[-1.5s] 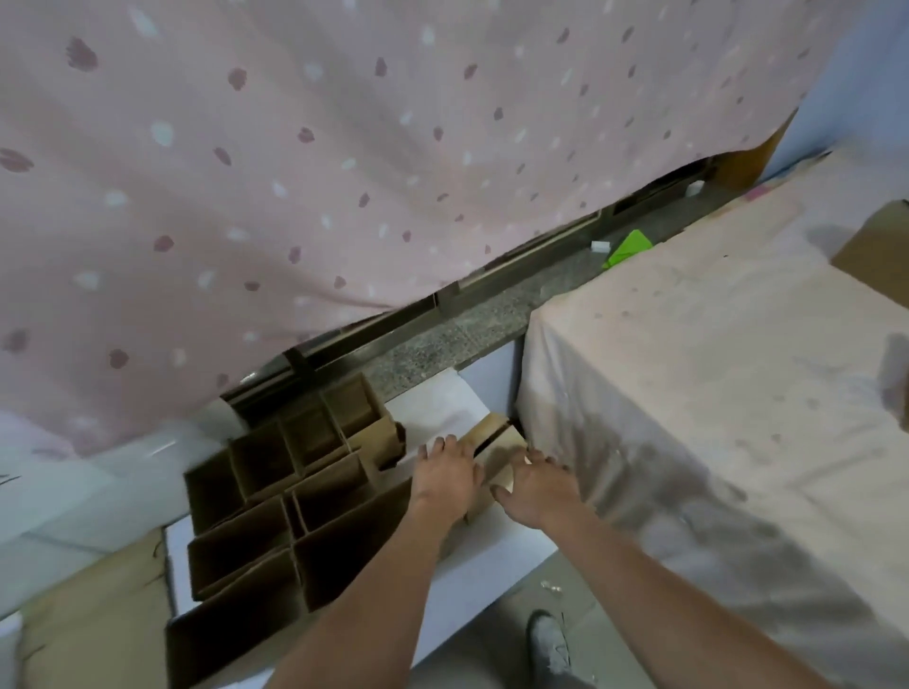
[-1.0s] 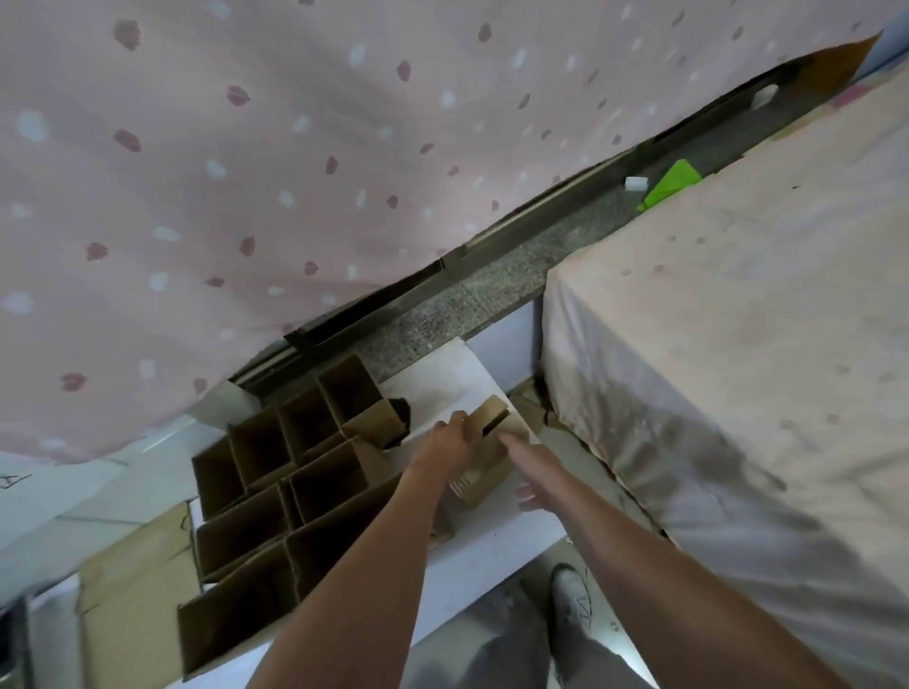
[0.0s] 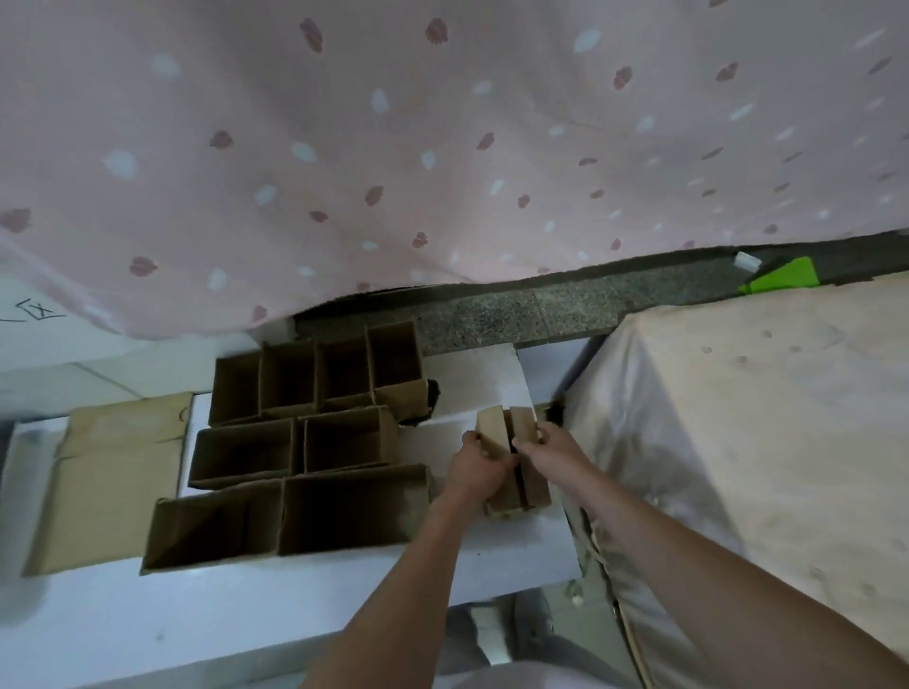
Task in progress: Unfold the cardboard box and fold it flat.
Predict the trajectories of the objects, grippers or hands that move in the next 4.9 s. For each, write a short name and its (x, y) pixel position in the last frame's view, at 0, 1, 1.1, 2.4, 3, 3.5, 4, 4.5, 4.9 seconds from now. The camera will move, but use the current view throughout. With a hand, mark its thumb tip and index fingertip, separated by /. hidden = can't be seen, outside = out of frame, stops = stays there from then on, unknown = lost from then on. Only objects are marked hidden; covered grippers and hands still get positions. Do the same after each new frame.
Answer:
small brown cardboard box: (513, 459) (517, 462) (516, 463) (518, 468) (513, 461) (517, 466) (523, 440) (547, 409) (527, 426)
left hand: (517, 449)/(478, 432) (509, 461)/(486, 444) (499, 455)/(481, 439) (499, 454)/(490, 468) (466, 451)/(468, 465) (488, 432)/(490, 449) (506, 462)/(462, 435) (503, 421)/(484, 420) (523, 452)/(497, 436)
right hand: (512, 435)/(526, 423) (510, 440)/(528, 435) (508, 453)/(526, 442) (530, 431)/(561, 393) (543, 446)/(549, 457) (553, 421)/(559, 423) (579, 436)/(572, 423) (590, 432)/(587, 438) (569, 433)/(578, 434)

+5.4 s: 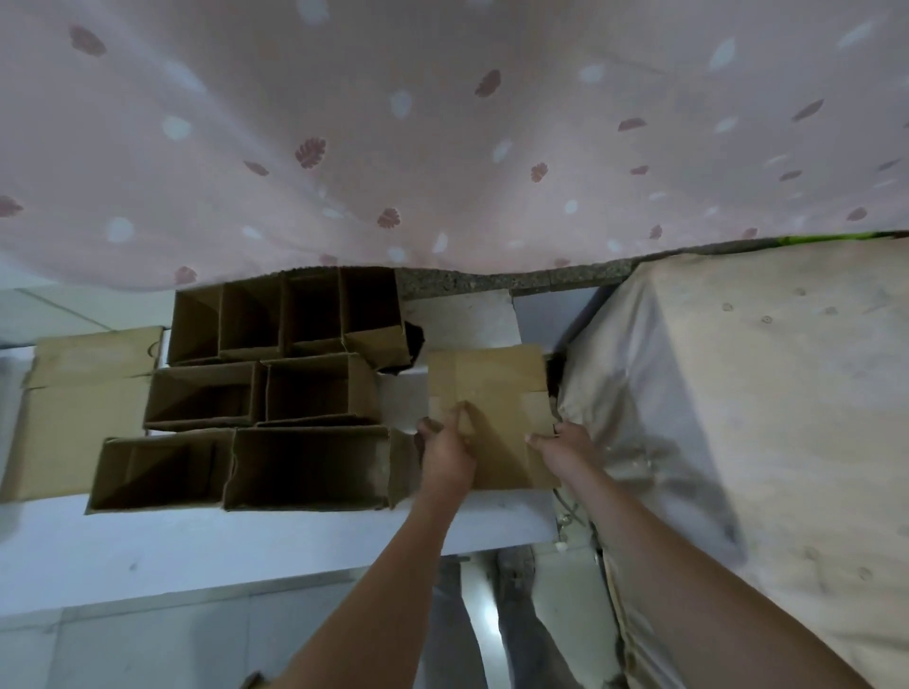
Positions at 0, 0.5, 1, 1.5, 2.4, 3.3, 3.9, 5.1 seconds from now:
small brown cardboard box: (491, 418) (476, 422) (476, 421) (476, 422) (481, 402) (134, 549) (8, 447) outside
left hand: (455, 442)/(453, 398) (482, 455)/(463, 417) (478, 450)/(463, 420) (484, 452)/(463, 412) (451, 439)/(381, 390) (91, 621)/outside outside outside
right hand: (526, 432)/(537, 430) (507, 451)/(521, 411) (490, 450)/(493, 415) (501, 439)/(524, 406) (526, 405)/(547, 398) (180, 538)/(228, 488) (51, 430)/(92, 408) (4, 449)/(56, 416)

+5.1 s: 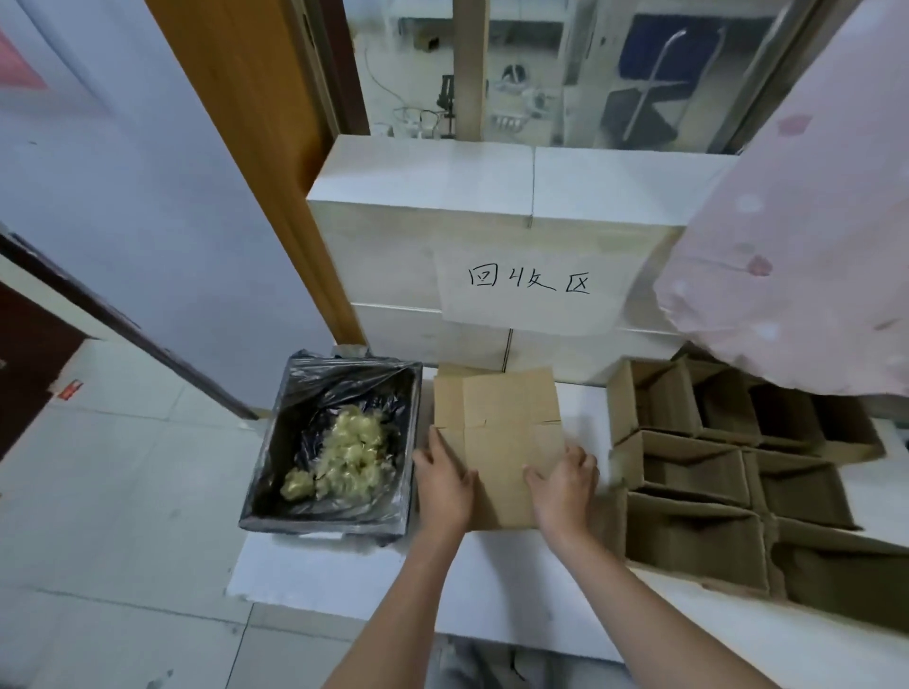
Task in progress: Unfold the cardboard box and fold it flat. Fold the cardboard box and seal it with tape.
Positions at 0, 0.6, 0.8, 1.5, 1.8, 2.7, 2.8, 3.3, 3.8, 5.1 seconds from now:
small brown cardboard box: (500, 448) (492, 429) (490, 423) (481, 428) stops
left hand: (469, 470)/(427, 426) (464, 435)/(441, 399) (462, 431)/(437, 395) (479, 439)/(475, 406) (478, 441)/(476, 406) (639, 439)/(621, 408) (668, 441)/(647, 415) (838, 495)/(805, 467) outside/(881, 490) (826, 383)/(819, 390)
right hand: (525, 473)/(564, 453) (515, 448)/(545, 447) (511, 439)/(540, 438) (487, 444)/(507, 410) (488, 442)/(506, 409) (665, 444)/(689, 440) (698, 456)/(724, 445) (890, 519)/(899, 516) outside (893, 458)/(887, 456)

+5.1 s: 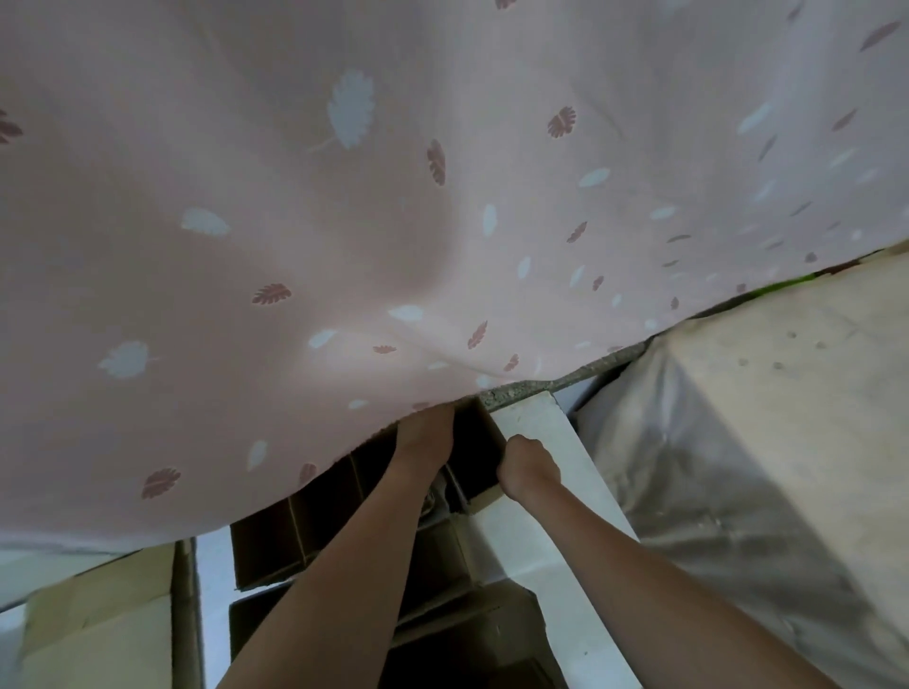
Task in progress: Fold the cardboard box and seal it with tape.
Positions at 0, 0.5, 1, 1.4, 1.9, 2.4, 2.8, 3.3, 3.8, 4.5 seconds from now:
small brown cardboard box: (477, 452) (569, 479) (632, 517) (634, 532) (641, 591) (632, 589) (634, 591) (635, 588) (637, 585) (644, 581)
left hand: (436, 415)/(443, 417) (546, 423)/(536, 455) (630, 492)/(588, 522) (653, 559)/(570, 497) (647, 621)/(620, 539) (657, 602)/(601, 547) (659, 605)/(603, 551) (661, 602)/(598, 547) (663, 602)/(599, 547) (662, 607)/(631, 544)
right hand: (512, 463)/(508, 463) (612, 470)/(607, 477) (680, 500)/(650, 468) (667, 541)/(653, 473) (647, 591)/(635, 557) (636, 586)/(626, 566) (634, 571)/(636, 575) (649, 564)/(653, 573) (651, 571)/(650, 579) (674, 541)/(653, 540)

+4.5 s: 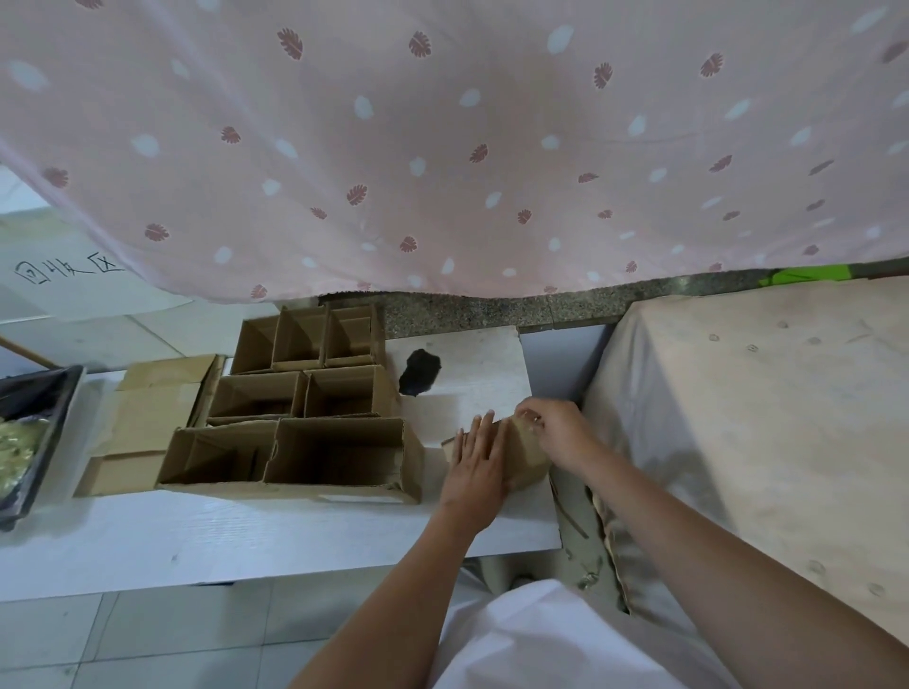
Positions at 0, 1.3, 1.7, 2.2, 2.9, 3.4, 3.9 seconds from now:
small brown cardboard box: (507, 455) (497, 438) (496, 436) (513, 435) (518, 431) (524, 431) (524, 436)
strip of clear packing tape: (531, 419) (508, 401) (502, 402) (510, 428) (530, 422) (540, 415) (536, 423)
left hand: (510, 472)/(498, 416) (495, 469)/(477, 409) (485, 465)/(463, 410) (500, 449)/(481, 405) (503, 446)/(486, 402) (508, 445)/(502, 401) (522, 444)/(500, 403)
right hand: (535, 423)/(517, 418) (505, 398)/(501, 386) (498, 394)/(508, 394) (518, 434)/(504, 415) (544, 412)/(543, 416) (540, 417)/(536, 415) (541, 430)/(534, 425)

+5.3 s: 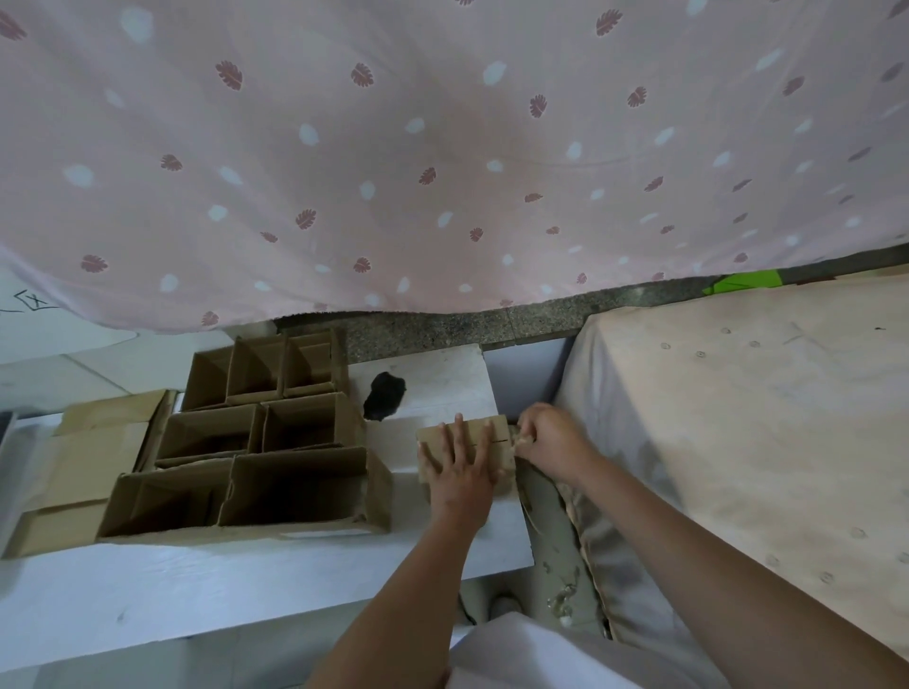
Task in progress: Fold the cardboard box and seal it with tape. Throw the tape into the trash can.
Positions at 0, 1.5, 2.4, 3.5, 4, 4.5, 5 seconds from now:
small brown cardboard box: (467, 450) (494, 454) (501, 452) (454, 460) hidden hidden hidden
strip of clear packing tape: (518, 439) (502, 429) (510, 432) (304, 404) (87, 459) outside outside
left hand: (498, 464)/(484, 420) (472, 485)/(444, 414) (491, 466)/(472, 412) (260, 438)/(241, 430) (48, 507)/(50, 510) outside outside
right hand: (517, 452)/(528, 444) (503, 432)/(495, 408) (497, 440)/(516, 423) (297, 414)/(288, 388) (85, 474)/(76, 464) outside outside

